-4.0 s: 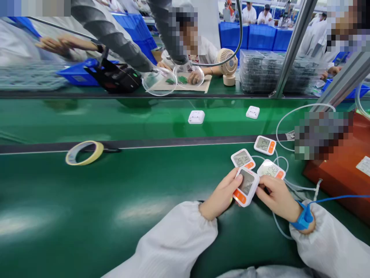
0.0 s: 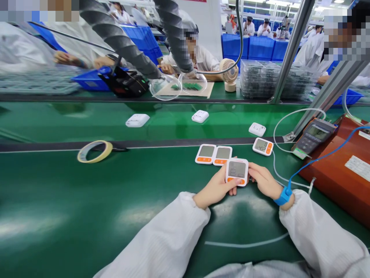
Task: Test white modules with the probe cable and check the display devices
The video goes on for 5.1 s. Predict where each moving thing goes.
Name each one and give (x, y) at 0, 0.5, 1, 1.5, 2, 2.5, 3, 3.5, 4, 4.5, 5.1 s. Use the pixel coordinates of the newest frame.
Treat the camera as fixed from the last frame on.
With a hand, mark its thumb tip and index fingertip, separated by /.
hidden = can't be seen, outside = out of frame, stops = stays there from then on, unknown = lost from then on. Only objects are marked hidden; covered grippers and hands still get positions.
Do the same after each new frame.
white display device with orange buttons: (223, 155) (223, 155) (223, 155) (223, 155) (223, 155) (223, 155) (223, 155) (223, 155) (226, 148) (212, 134) (193, 116)
white display device with orange buttons: (206, 154) (206, 154) (206, 154) (206, 154) (206, 154) (206, 154) (206, 154) (206, 154) (212, 151) (220, 129) (180, 114)
white display device with orange buttons: (236, 171) (233, 171) (174, 145) (185, 154) (170, 159) (170, 159) (170, 159) (170, 159) (191, 156) (198, 154) (198, 154)
white display device with orange buttons: (263, 147) (263, 147) (263, 147) (261, 146) (244, 171) (233, 177) (170, 141) (179, 151) stops
translucent probe tube: (254, 178) (251, 178) (240, 175) stops
translucent probe tube: (275, 170) (275, 170) (275, 170) (278, 173) (281, 176) (281, 173) (279, 175) (281, 175) (261, 177) (243, 179) (243, 179)
left hand: (243, 179)/(240, 163) (238, 179)/(237, 164) (174, 145)/(180, 143) (196, 149)/(200, 146) (244, 175)/(247, 166) (242, 179)/(244, 170) (179, 143)/(176, 135) (183, 146)/(181, 141) (203, 151)/(194, 142) (189, 145)/(187, 141) (181, 142)/(185, 142)
right hand: (247, 170)/(237, 169) (244, 175)/(246, 185) (242, 178)/(240, 172) (260, 154)/(263, 138) (242, 176)/(245, 158) (247, 175)/(247, 179) (243, 173)/(245, 169) (244, 173)/(246, 173) (218, 160)/(218, 146) (230, 132)/(228, 125) (209, 137)/(211, 128)

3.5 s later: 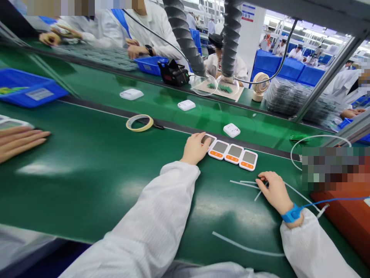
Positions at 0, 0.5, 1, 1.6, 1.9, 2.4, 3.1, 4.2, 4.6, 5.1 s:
white display device with orange buttons: (249, 160) (250, 151) (242, 136) (231, 115) stops
white display device with orange buttons: (234, 154) (236, 150) (245, 133) (221, 110) stops
white display device with orange buttons: (219, 149) (221, 149) (222, 149) (222, 149) (235, 146) hidden hidden (284, 133) (284, 133) (270, 129)
white display device with orange buttons: (207, 142) (209, 143) (209, 141) (209, 142) (218, 148) (236, 136) (281, 128) (273, 126) (273, 126) (260, 123)
translucent probe tube: (295, 191) (275, 187) (257, 184) (257, 184) (257, 184) (257, 184) (257, 184) (257, 184) (257, 184) (297, 195)
left hand: (210, 139)/(208, 134) (225, 148)/(219, 138) (216, 139)/(214, 136) (210, 135)/(213, 136) (216, 138)/(217, 139) (219, 139)/(220, 138) (221, 142)/(222, 144) (224, 151)/(224, 150) (221, 163)/(222, 157) (270, 136)/(263, 124)
right hand: (257, 179)/(259, 180) (236, 160)/(238, 147) (251, 138)/(250, 131) (232, 137)/(235, 130) (214, 160)/(219, 145) (242, 142)/(237, 133) (283, 134)/(282, 127) (264, 182)/(261, 176) (261, 187)/(256, 180) (261, 185)/(256, 180)

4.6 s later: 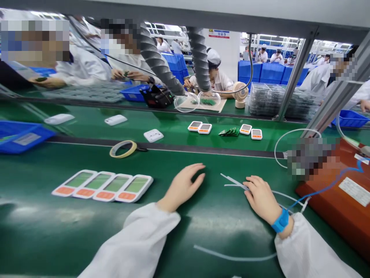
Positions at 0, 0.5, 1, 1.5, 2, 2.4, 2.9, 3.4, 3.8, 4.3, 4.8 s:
white display device with orange buttons: (257, 134) (251, 132) (247, 129) (238, 130) stops
white display device with orange buttons: (246, 129) (240, 128) (238, 126) (229, 126) stops
white display device with orange buttons: (134, 188) (134, 188) (134, 188) (141, 184) (208, 163) (250, 180) stops
translucent probe tube: (280, 194) (281, 192) (281, 191) (256, 171) (253, 179) (260, 182) (261, 183) stops
left hand: (202, 175)/(204, 168) (255, 138)/(247, 128) (250, 139)/(247, 130) (165, 182)/(149, 173) (213, 163)/(210, 155) (246, 171)/(256, 168) (250, 172)/(257, 170) stops
right hand: (247, 191)/(242, 185) (246, 189)/(242, 185) (247, 187)/(243, 185) (257, 175)/(252, 169) (257, 180)/(254, 180) (256, 183)/(252, 181) (257, 182)/(255, 183) stops

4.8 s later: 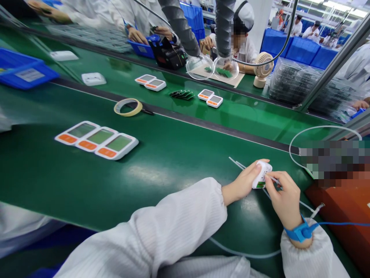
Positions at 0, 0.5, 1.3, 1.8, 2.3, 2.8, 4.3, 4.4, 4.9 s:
white display device with orange buttons: (261, 175) (262, 175) (261, 175) (260, 172) (260, 170) (267, 168) stops
translucent probe tube: (275, 180) (273, 182) (272, 182) (272, 179) (300, 200) stops
left hand: (263, 164)/(270, 162) (263, 166)/(269, 162) (263, 169)/(268, 161) (261, 173)/(265, 156) (267, 169)/(261, 157) (268, 177)/(264, 153) (268, 176)/(266, 157) stops
right hand: (268, 177)/(265, 179) (266, 179)/(263, 180) (266, 179)/(264, 181) (266, 178)/(264, 178) (262, 179)/(271, 160) (272, 173)/(275, 158) stops

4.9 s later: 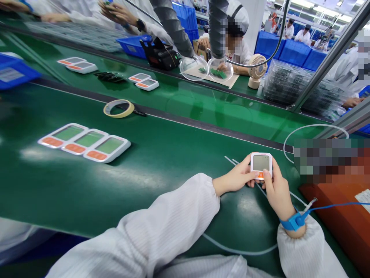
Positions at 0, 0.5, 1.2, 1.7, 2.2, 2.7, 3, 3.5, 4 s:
white display device with orange buttons: (261, 166) (261, 165) (276, 162) stops
white display device with orange buttons: (108, 148) (108, 148) (108, 148) (108, 148) (112, 147) (210, 144) (255, 176) (249, 172) (249, 172)
translucent probe tube: hidden hidden (269, 199) (257, 214) (244, 206) stops
translucent probe tube: hidden hidden (268, 187) (243, 177) (242, 176) (253, 173) (265, 174) (264, 175) (266, 178)
translucent probe tube: (297, 197) (297, 197) (294, 188) (292, 182) stops
left hand: (263, 174)/(262, 156) (263, 174)/(261, 155) (260, 184)/(258, 187) (247, 210)/(242, 209) (147, 153)/(133, 144) (215, 145)/(211, 134) (258, 166)/(263, 161) (256, 166)/(260, 159) (256, 165)/(260, 159)
right hand: (266, 171)/(268, 158) (266, 171)/(269, 157) (284, 163)/(287, 153) (252, 179)/(251, 182) (258, 181)/(244, 172) (259, 176)/(254, 175) (266, 174)/(257, 169) (260, 176)/(258, 176) (260, 176)/(259, 178)

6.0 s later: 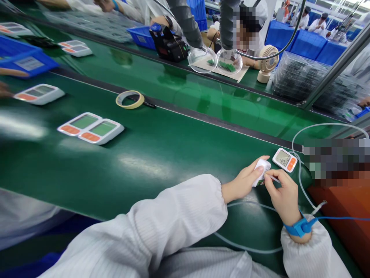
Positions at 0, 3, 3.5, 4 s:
right hand: (267, 175)/(265, 178) (263, 174)/(270, 157) stops

